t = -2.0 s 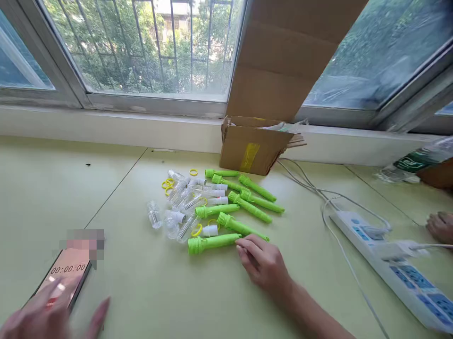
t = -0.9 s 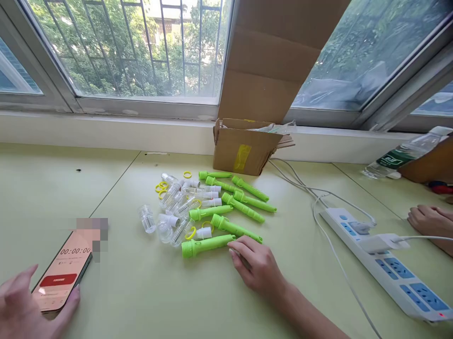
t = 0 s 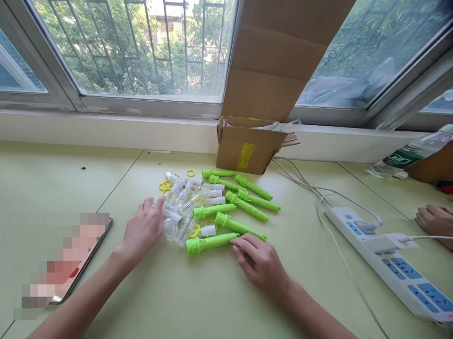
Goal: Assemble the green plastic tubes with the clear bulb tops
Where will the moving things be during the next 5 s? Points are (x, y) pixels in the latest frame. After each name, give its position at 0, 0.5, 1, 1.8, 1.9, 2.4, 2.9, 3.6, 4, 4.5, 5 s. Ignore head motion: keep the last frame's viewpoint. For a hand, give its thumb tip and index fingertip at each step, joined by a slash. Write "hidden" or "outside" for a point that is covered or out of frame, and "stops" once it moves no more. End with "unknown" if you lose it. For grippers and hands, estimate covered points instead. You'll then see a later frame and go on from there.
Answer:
green plastic tube: (212, 242) (212, 242) (212, 242) (212, 242) (212, 242) (212, 242) (212, 242) (212, 244) (212, 247) (214, 253) (214, 257)
clear bulb top: (154, 208) (156, 198) (158, 195) (155, 195) stops
white light insert: (207, 231) (207, 231) (207, 231) (207, 231) (207, 231) (207, 231) (207, 231) (207, 231) (210, 235) (209, 241) (208, 245)
left hand: (159, 215)/(163, 201) (160, 202)/(154, 191) (166, 194)/(159, 186) (174, 195)/(176, 196) (175, 206)/(176, 204) (173, 217)/(169, 207) (197, 233)/(190, 242) (209, 222)/(205, 232) (202, 225)/(203, 237) (205, 226)/(207, 232) (210, 226)/(211, 230)

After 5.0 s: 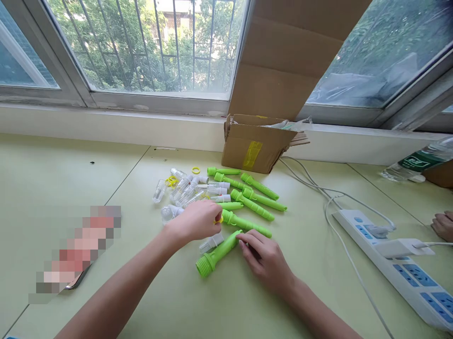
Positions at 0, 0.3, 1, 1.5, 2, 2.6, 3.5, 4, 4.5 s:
green plastic tube: (224, 207) (224, 207) (221, 210) (221, 213) (217, 215) stops
clear bulb top: (159, 191) (159, 191) (159, 191) (159, 191) (159, 191) (159, 191) (142, 201) (141, 204) (161, 204)
clear bulb top: (168, 214) (168, 214) (168, 214) (166, 217) (143, 228) stops
white light insert: (177, 211) (177, 211) (177, 212) (176, 213) (156, 220) (167, 219) stops
yellow ring: (219, 219) (211, 193) (212, 198) hidden hidden (172, 174) (171, 180) stops
left hand: (216, 223)/(216, 227) (212, 195)/(210, 201) (206, 199)/(209, 200) (207, 204)/(212, 206) (200, 205)/(205, 206) (171, 179)/(168, 179) (173, 179)/(164, 170) (154, 193)/(147, 186) (173, 178)/(166, 177)

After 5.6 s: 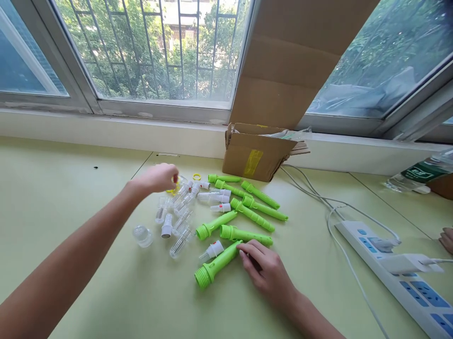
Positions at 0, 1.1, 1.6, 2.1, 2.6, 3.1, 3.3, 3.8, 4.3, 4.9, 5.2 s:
green plastic tube: (219, 263) (219, 263) (219, 263) (219, 263) (219, 263) (219, 263) (219, 263) (219, 263) (219, 263) (224, 272) (228, 274)
clear bulb top: (142, 236) (142, 236) (142, 236) (142, 236) (142, 236) (136, 243) (145, 228) (157, 210) stops
clear bulb top: (181, 243) (181, 243) (181, 243) (181, 243) (181, 243) (181, 243) (181, 243) (181, 243) (185, 232) stops
yellow ring: (197, 177) (197, 177) (190, 180) (180, 183) (170, 187) (170, 187) (170, 187) hidden hidden hidden hidden
left hand: (174, 188)/(175, 187) (197, 182)/(193, 181) (193, 183)/(198, 181) (191, 177)/(192, 176) (169, 183)/(165, 183) (140, 247)/(139, 233) (148, 233)/(149, 230) (162, 218)/(158, 200) (177, 251)/(176, 260) (195, 257)/(187, 269) (199, 263)/(192, 275)
right hand: (245, 256)/(236, 251) (245, 257)/(237, 252) (245, 257)/(237, 251) (245, 257)/(237, 252) (245, 256)/(237, 253) (244, 256)/(236, 251) (244, 256)/(236, 251) (245, 256)/(237, 251) (236, 270)/(232, 250) (229, 291)/(233, 265) (230, 283)/(226, 267)

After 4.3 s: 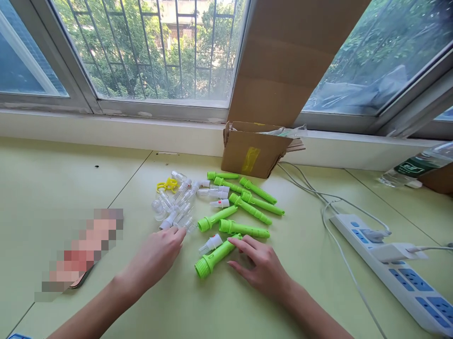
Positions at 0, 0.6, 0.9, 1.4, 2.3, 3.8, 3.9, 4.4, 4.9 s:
green plastic tube: (218, 255) (223, 263) (226, 265) (244, 246) (261, 238) (250, 239) (250, 239) (249, 239) (242, 244)
yellow ring: (172, 184) (172, 184) (172, 184) (172, 184) (172, 184) (179, 180) (196, 196) (211, 229) (213, 230)
left hand: (178, 244)/(177, 252) (196, 249)/(188, 260) (199, 255)/(192, 266) (198, 254)/(190, 263) (196, 253)/(191, 262) (180, 179)/(176, 174) (197, 192)/(194, 185) (213, 237)/(211, 232) (213, 234)/(216, 235)
right hand: (234, 261)/(230, 243) (228, 281)/(231, 257) (229, 273)/(225, 259) (248, 258)/(235, 250) (255, 250)/(259, 231) (246, 250)/(252, 223) (246, 249)/(252, 223) (245, 249)/(251, 223) (241, 252)/(241, 228)

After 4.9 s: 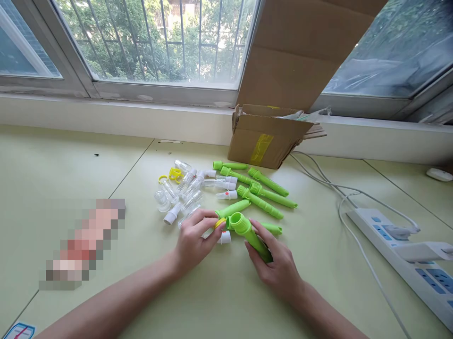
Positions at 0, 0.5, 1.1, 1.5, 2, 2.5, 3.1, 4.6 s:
green plastic tube: (253, 239) (247, 239) (247, 183) (254, 189) (255, 190) (252, 188) (251, 185) (255, 179)
yellow ring: (220, 223) (219, 204) (230, 161) (232, 170) (235, 174) (235, 174) (236, 171) (243, 165)
left hand: (222, 228)/(224, 229) (225, 208)/(227, 209) (240, 168)/(241, 172) (229, 181)/(237, 174) (242, 187)/(235, 181) (239, 184)/(233, 181) (238, 180)/(235, 178) (241, 174)/(240, 173)
right hand: (251, 247)/(251, 221) (238, 245)/(238, 216) (238, 185)/(234, 161) (241, 191)/(236, 172) (240, 193)/(238, 176) (239, 192)/(239, 174) (236, 187)/(239, 172) (244, 178)/(248, 162)

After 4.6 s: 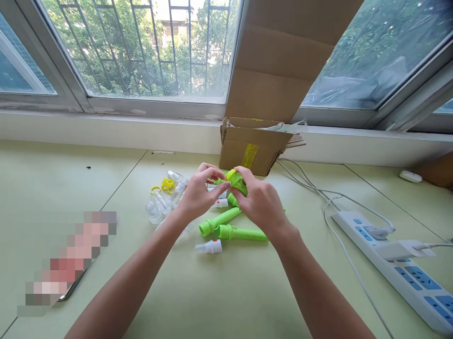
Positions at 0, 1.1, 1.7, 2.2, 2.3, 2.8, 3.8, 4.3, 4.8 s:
green plastic tube: (242, 187) (232, 191) (234, 191) (232, 193) (232, 194) (241, 187) (238, 193) (239, 186) (229, 189)
yellow ring: (231, 174) (216, 171) (220, 170) (216, 173) (217, 172) (219, 172) (219, 175) (216, 171) (211, 176)
left hand: (228, 183)/(227, 182) (214, 181)/(212, 185) (215, 180)/(215, 179) (209, 185)/(208, 190) (211, 186)/(209, 192) (219, 183)/(213, 190) (212, 186)/(211, 193) (218, 181)/(212, 186) (208, 185)/(207, 192)
right hand: (232, 186)/(235, 171) (236, 198)/(225, 172) (238, 200)/(225, 171) (234, 202)/(221, 174) (235, 200)/(221, 173) (246, 197)/(232, 174) (245, 197)/(223, 177) (248, 193)/(233, 176) (248, 198)/(227, 180)

